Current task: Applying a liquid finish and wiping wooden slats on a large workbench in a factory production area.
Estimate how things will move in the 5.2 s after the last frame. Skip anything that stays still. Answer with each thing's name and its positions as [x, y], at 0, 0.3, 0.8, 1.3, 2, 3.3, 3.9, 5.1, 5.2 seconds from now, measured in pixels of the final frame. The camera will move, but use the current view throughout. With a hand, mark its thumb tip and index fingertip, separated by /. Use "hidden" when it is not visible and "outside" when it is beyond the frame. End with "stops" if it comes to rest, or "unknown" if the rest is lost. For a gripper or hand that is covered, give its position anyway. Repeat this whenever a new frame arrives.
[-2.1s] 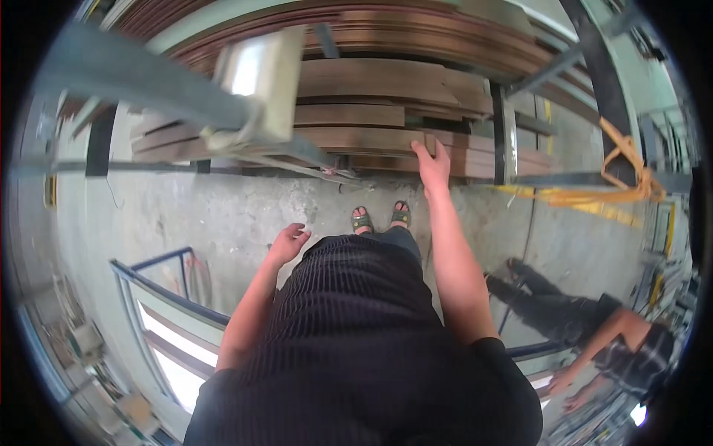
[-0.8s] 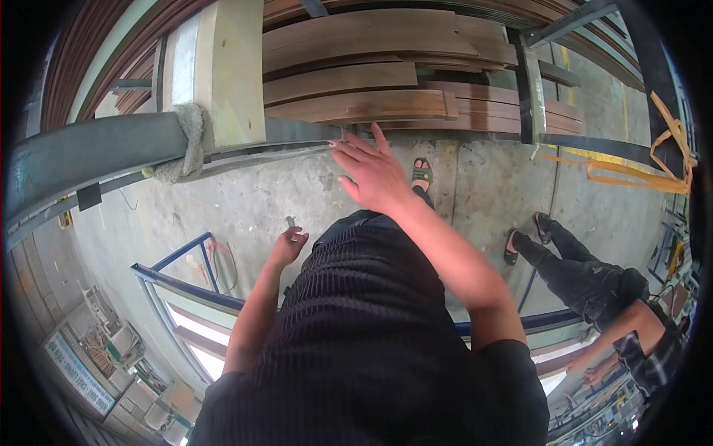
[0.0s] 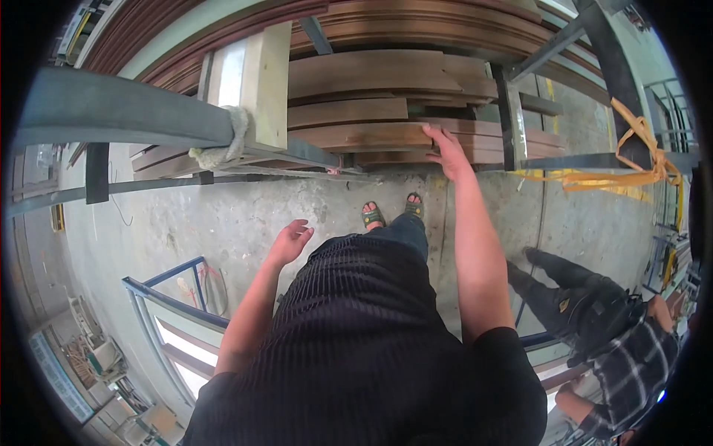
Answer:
stack of brown wooden slats with green edges: [329, 137] [321, 142] [255, 177] [255, 177] [255, 177] [341, 143] [287, 162] [290, 157] [291, 155]
left hand: [312, 229]/[306, 222] [323, 235]/[316, 228] [392, 154]/[379, 126] outside outside [377, 137]/[363, 153] [366, 130]/[364, 136] [345, 161]/[368, 146] [343, 149]/[366, 130]
right hand: [428, 127]/[438, 127] [426, 130]/[436, 126] [551, 7]/outside unknown

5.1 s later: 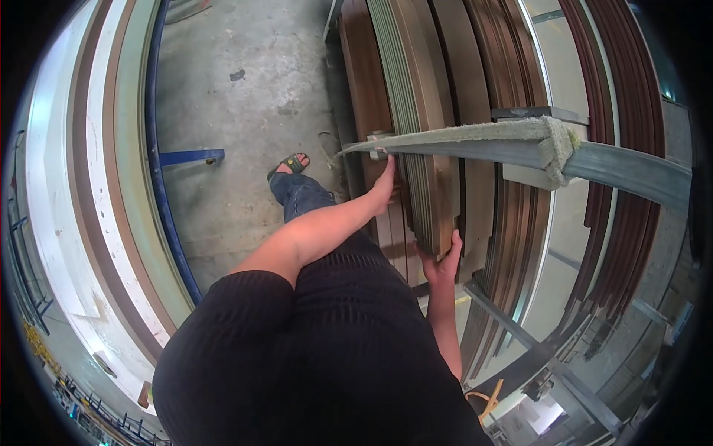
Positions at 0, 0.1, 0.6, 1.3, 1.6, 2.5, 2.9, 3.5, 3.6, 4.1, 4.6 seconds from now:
stack of brown wooden slats with green edges: [421, 117] [424, 119] [415, 107] [416, 105] [415, 101] [431, 94] [445, 149] [464, 146] [454, 130] [432, 112] [431, 95]
left hand: [391, 155]/[397, 170] [404, 154]/[415, 168] [400, 159]/[410, 170] [406, 157]/[415, 169] [413, 161]/[418, 175] [448, 195]/[434, 189] [455, 168]/[453, 171] [392, 167]/[393, 148] [373, 151]/[374, 139] [399, 15]/[391, 60] [409, 78]/[428, 41]
right hand: [458, 231]/[440, 222] [458, 233]/[442, 224] [445, 233]/[429, 225] [426, 232]/[431, 222] [424, 239]/[431, 226] [448, 173]/[449, 157] [440, 118]/[423, 128] [470, 134]/[455, 134] [456, 122]/[441, 124] [452, 123]/[451, 120] [443, 98]/[439, 96]

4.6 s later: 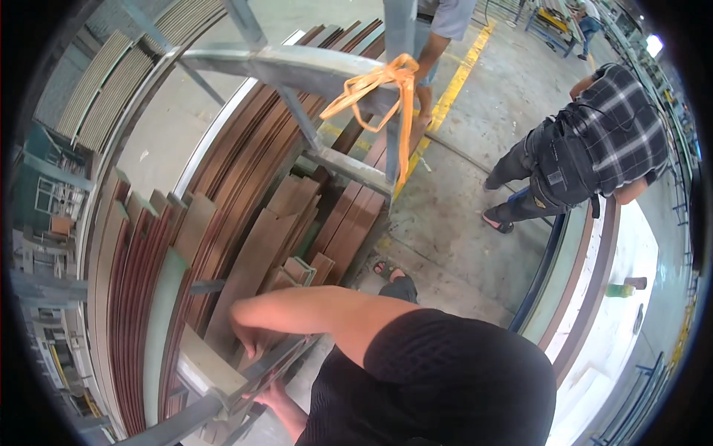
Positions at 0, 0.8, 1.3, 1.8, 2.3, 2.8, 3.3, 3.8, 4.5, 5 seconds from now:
stack of brown wooden slats with green edges: [258, 351] [268, 350] [270, 357] [271, 351] [271, 350] [265, 368] [269, 361] [275, 358] stops
small metal blade: hidden hidden hidden hidden hidden hidden hidden [438, 318] [425, 363] [442, 353]
left hand: [268, 370]/[241, 374] [251, 380]/[258, 366] [261, 384]/[263, 371] [262, 379]/[269, 371] [289, 378]/[267, 366] [293, 380]/[262, 377] [302, 352]/[277, 342] [245, 349]/[231, 336] [240, 378]/[226, 365] [279, 277]/[262, 260]
right hand: [254, 358]/[254, 351] [364, 220]/[373, 215] [310, 265]/[313, 257] [316, 266]/[320, 253] [311, 320]/[290, 319] [434, 247]/[433, 228] [455, 302]/[457, 295] [435, 322]/[438, 312] [422, 369]/[424, 358] [433, 358]/[439, 346]

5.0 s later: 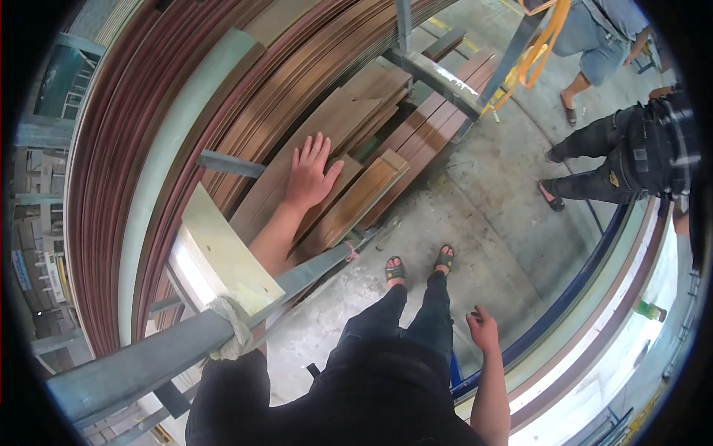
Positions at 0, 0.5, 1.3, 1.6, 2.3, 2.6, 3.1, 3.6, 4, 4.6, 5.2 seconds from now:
small metal blade: [478, 314] [473, 319] [511, 285] hidden hidden hidden hidden hidden hidden [581, 281] [583, 280]
left hand: [340, 164]/[325, 140] [287, 207]/[278, 186] [283, 256]/[274, 247] [298, 279]/[278, 263] [409, 272]/[404, 274] [529, 216]/[517, 203] [475, 232]/[459, 214] [355, 305]/[338, 294] [407, 258]/[400, 222] [376, 194]/[357, 158] [387, 178]/[365, 150]
right hand: [468, 316]/[476, 306] [462, 320]/[472, 308] [504, 288]/[511, 275] [514, 282]/[519, 269] [526, 249]/[532, 227] [496, 216]/[503, 192] [544, 280]/[517, 236] [472, 270]/[470, 252] [464, 291]/[470, 271] [580, 279]/[586, 276] [583, 278]/[589, 275]

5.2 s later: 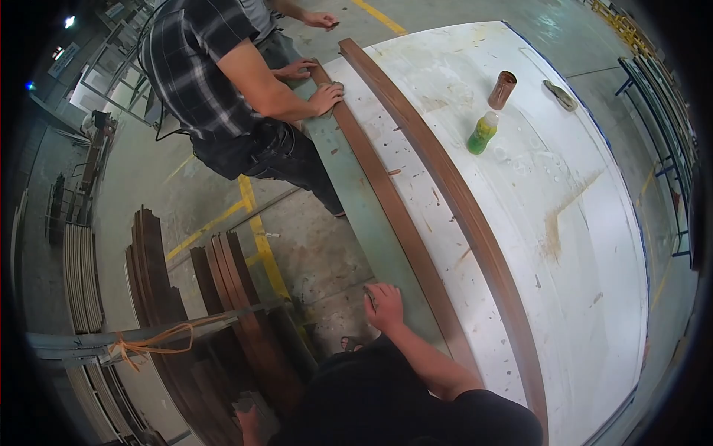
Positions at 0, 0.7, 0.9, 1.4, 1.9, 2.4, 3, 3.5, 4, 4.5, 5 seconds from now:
small metal blade: [370, 298] [369, 302] [367, 304] [365, 305] [365, 311] stops
left hand: [253, 405]/[237, 404] [258, 407]/[243, 406] [257, 410]/[242, 409] [246, 403]/[233, 401] [257, 402]/[246, 402] [261, 397]/[255, 399] [268, 399]/[267, 396] [287, 397]/[286, 394] [285, 398]/[277, 395] stops
right hand: [368, 297]/[368, 287] [367, 299]/[367, 289] [365, 300]/[365, 290] [364, 303]/[363, 293] [363, 306]/[362, 295] stops

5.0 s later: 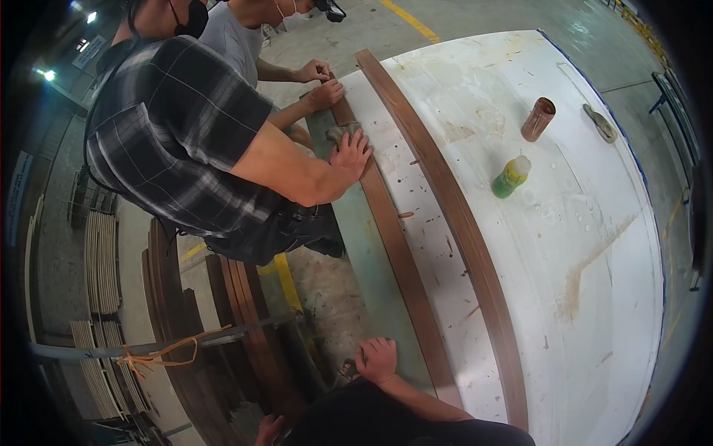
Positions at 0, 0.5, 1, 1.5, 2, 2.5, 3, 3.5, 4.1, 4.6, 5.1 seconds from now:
small metal blade: [362, 356] [362, 354] [360, 353] [362, 354] [363, 349] [365, 344] stops
left hand: [282, 415]/[274, 412] [284, 417]/[275, 415] [284, 417]/[279, 421] [287, 414]/[281, 412] [292, 405]/[287, 400] [293, 399]/[293, 396] [299, 386]/[294, 380] [306, 383]/[308, 370] [300, 382]/[292, 377] stops

